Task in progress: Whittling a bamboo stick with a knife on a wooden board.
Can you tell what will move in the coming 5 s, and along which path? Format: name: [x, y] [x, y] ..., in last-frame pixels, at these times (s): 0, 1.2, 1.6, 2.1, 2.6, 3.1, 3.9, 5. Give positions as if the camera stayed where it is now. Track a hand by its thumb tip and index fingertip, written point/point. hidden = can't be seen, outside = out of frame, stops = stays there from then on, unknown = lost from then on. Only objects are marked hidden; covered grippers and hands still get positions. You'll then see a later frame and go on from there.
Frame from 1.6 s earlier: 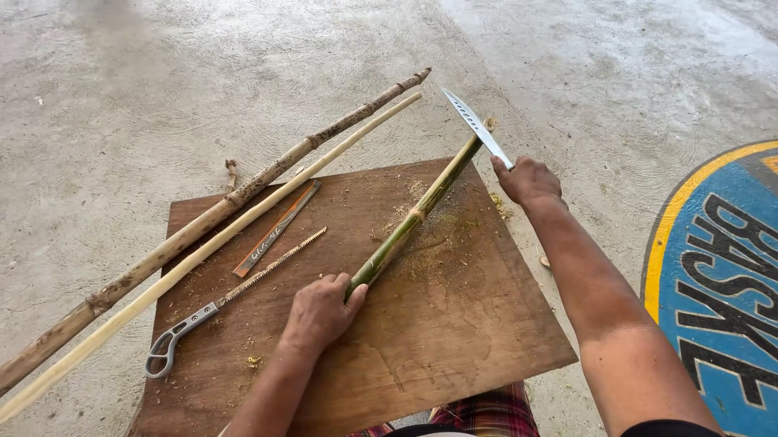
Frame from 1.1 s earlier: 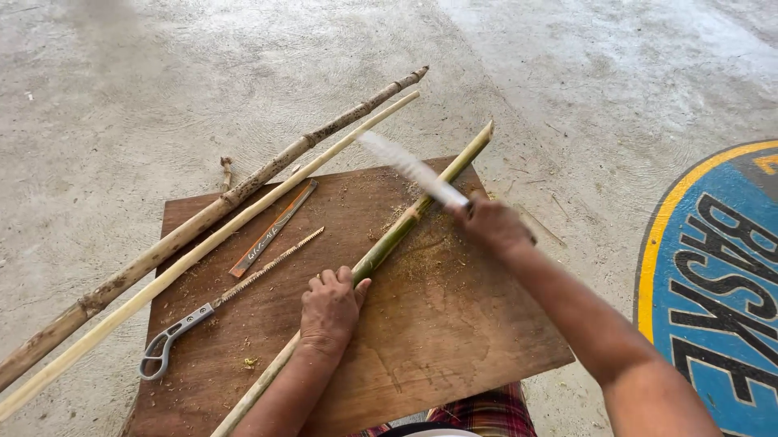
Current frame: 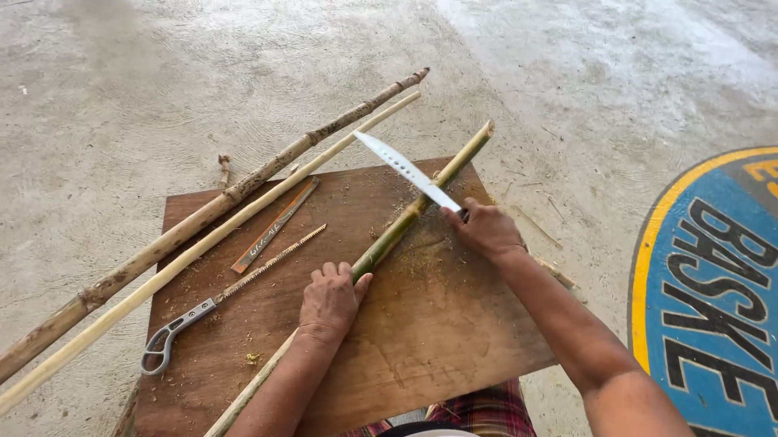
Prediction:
large knife with perforated blade: [421, 180] [490, 144] [497, 149] [445, 205] [473, 168] [516, 162] [483, 177] [459, 178]
left hand: [372, 278]/[343, 277] [374, 281]/[345, 278] [372, 285]/[350, 267] [372, 280]/[344, 274] [374, 280]/[346, 276] [379, 294]/[346, 275] [376, 283]/[358, 279] [395, 278]/[371, 262]
right hand: [443, 214]/[466, 216] [499, 180]/[515, 196] [508, 186]/[522, 203] [474, 229]/[495, 228] [485, 199]/[505, 210] [528, 186]/[549, 201] [504, 220]/[524, 228] [478, 213]/[501, 223]

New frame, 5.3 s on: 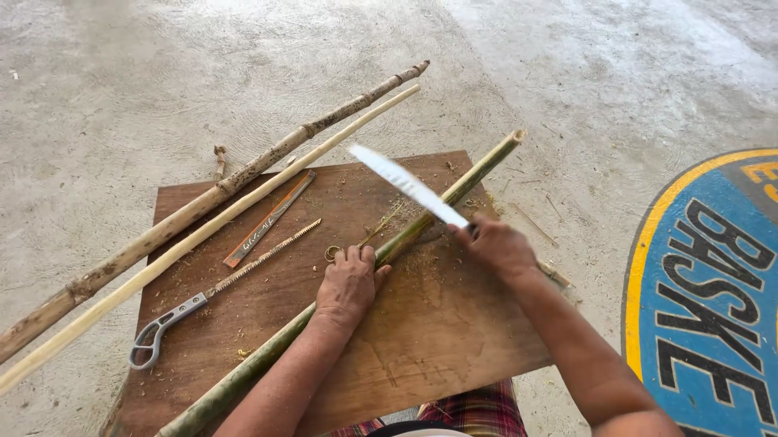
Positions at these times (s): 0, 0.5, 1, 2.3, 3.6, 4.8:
large knife with perforated blade: [423, 195] [403, 204] [421, 201] [409, 216] [472, 191] [483, 184]
right hand: [450, 233]/[473, 234] [436, 233]/[458, 227] [462, 226]/[484, 227] [442, 234]/[465, 230] [508, 218]/[524, 225] [512, 218]/[527, 226]

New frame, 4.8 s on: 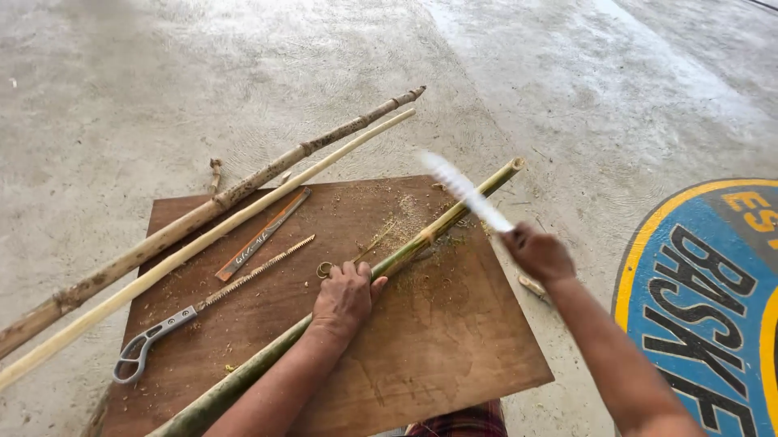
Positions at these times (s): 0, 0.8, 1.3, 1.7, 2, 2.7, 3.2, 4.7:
large knife with perforated blade: [475, 202] [483, 186] [456, 207] [441, 197] [389, 233] [407, 224] [496, 163] [541, 227]
right hand: [504, 236]/[519, 243] [507, 224]/[521, 234] [485, 238]/[504, 242] [462, 228]/[482, 237] [431, 260]/[451, 258] [455, 238]/[467, 233] [501, 209]/[514, 219] [549, 224]/[545, 242]

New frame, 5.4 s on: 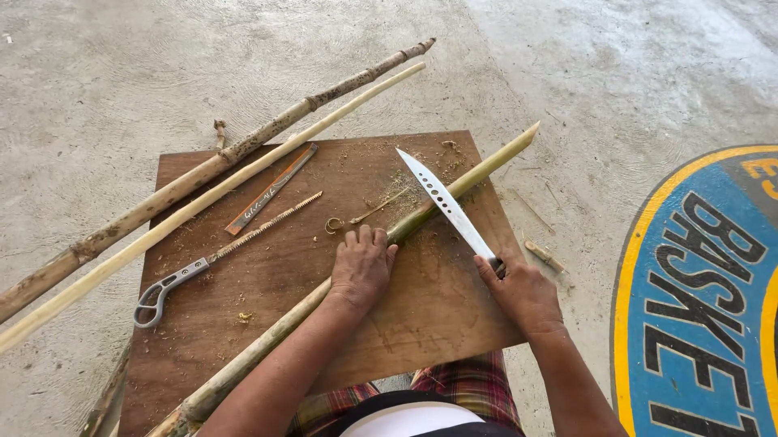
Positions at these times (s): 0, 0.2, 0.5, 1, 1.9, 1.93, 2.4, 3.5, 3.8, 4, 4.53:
large knife with perforated blade: [457, 216] [459, 218] [461, 220] [464, 220] [461, 201] [460, 198] [451, 193] [449, 178] [446, 171] [420, 197] [464, 152]
green bamboo stick: [361, 262] [360, 262] [359, 267] [357, 268] [355, 266] [355, 266] [351, 266] [353, 257] [357, 238] [358, 240] [357, 247]
left hand: [396, 248]/[375, 239] [376, 270]/[359, 249] [285, 352]/[260, 314] [254, 375]/[237, 349] [269, 351]/[244, 326] [269, 350]/[245, 325] [275, 349]/[253, 317] [362, 277]/[356, 231] [381, 245]/[384, 209] stops
right hand: [476, 262]/[499, 261] [477, 264]/[502, 265] [480, 266]/[506, 269] [482, 265]/[508, 274] [477, 243]/[500, 254] [477, 241]/[499, 253] [471, 234]/[493, 249] [466, 214]/[484, 226] [466, 215]/[492, 224] [462, 223]/[482, 224] [483, 186]/[503, 196]

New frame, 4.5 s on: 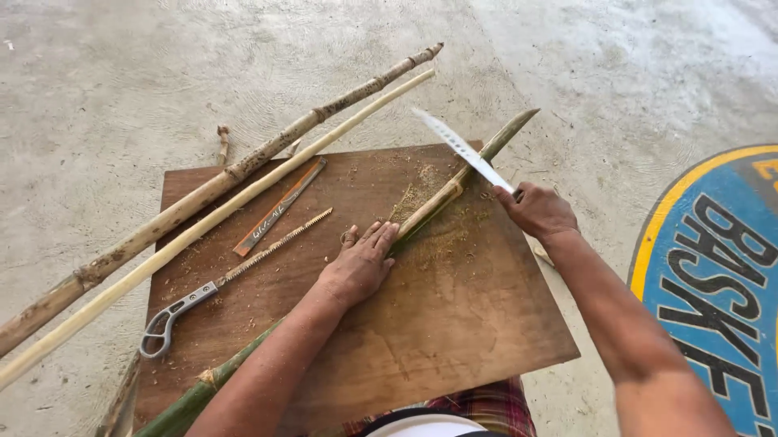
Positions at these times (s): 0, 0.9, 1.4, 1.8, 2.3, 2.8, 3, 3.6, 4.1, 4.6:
large knife with perforated blade: [473, 159] [471, 178] [554, 138] [521, 154] [448, 203] [441, 185] [440, 185] [421, 206] [474, 162] [474, 160]
green bamboo stick: [365, 259] [374, 263] [374, 263] [368, 269] [370, 273] [373, 268] [377, 261] [384, 267] stops
left hand: [391, 260]/[394, 223] [394, 263]/[397, 225] [392, 264]/[396, 229] [392, 275]/[398, 240] [390, 284]/[398, 248] [399, 273]/[401, 239] [398, 272]/[405, 236] [401, 269]/[402, 234] [396, 274]/[406, 237] [390, 275]/[409, 239]
right hand: [493, 194]/[513, 203] [511, 188]/[526, 196] [557, 158]/[563, 189] [537, 188]/[555, 206] [487, 239]/[511, 242] [471, 221]/[494, 224] [480, 222]/[502, 225] [469, 215]/[486, 212] [497, 195]/[518, 206] [495, 207]/[511, 211]

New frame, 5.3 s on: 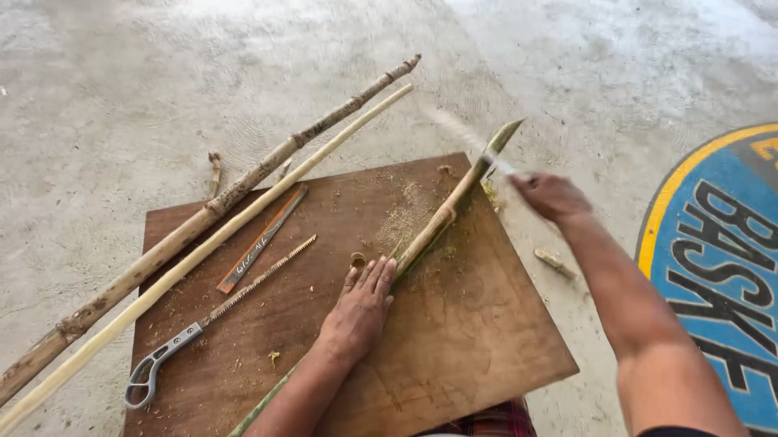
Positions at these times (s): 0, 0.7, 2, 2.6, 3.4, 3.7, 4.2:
large knife with perforated blade: [484, 151] [493, 128] [457, 193] [549, 151] [462, 240] stops
right hand: [505, 192]/[517, 195] [510, 171]/[530, 183] [507, 196]/[523, 200] [558, 175]/[552, 207] [484, 297]/[510, 257] [481, 302]/[507, 263] [484, 310]/[509, 267]

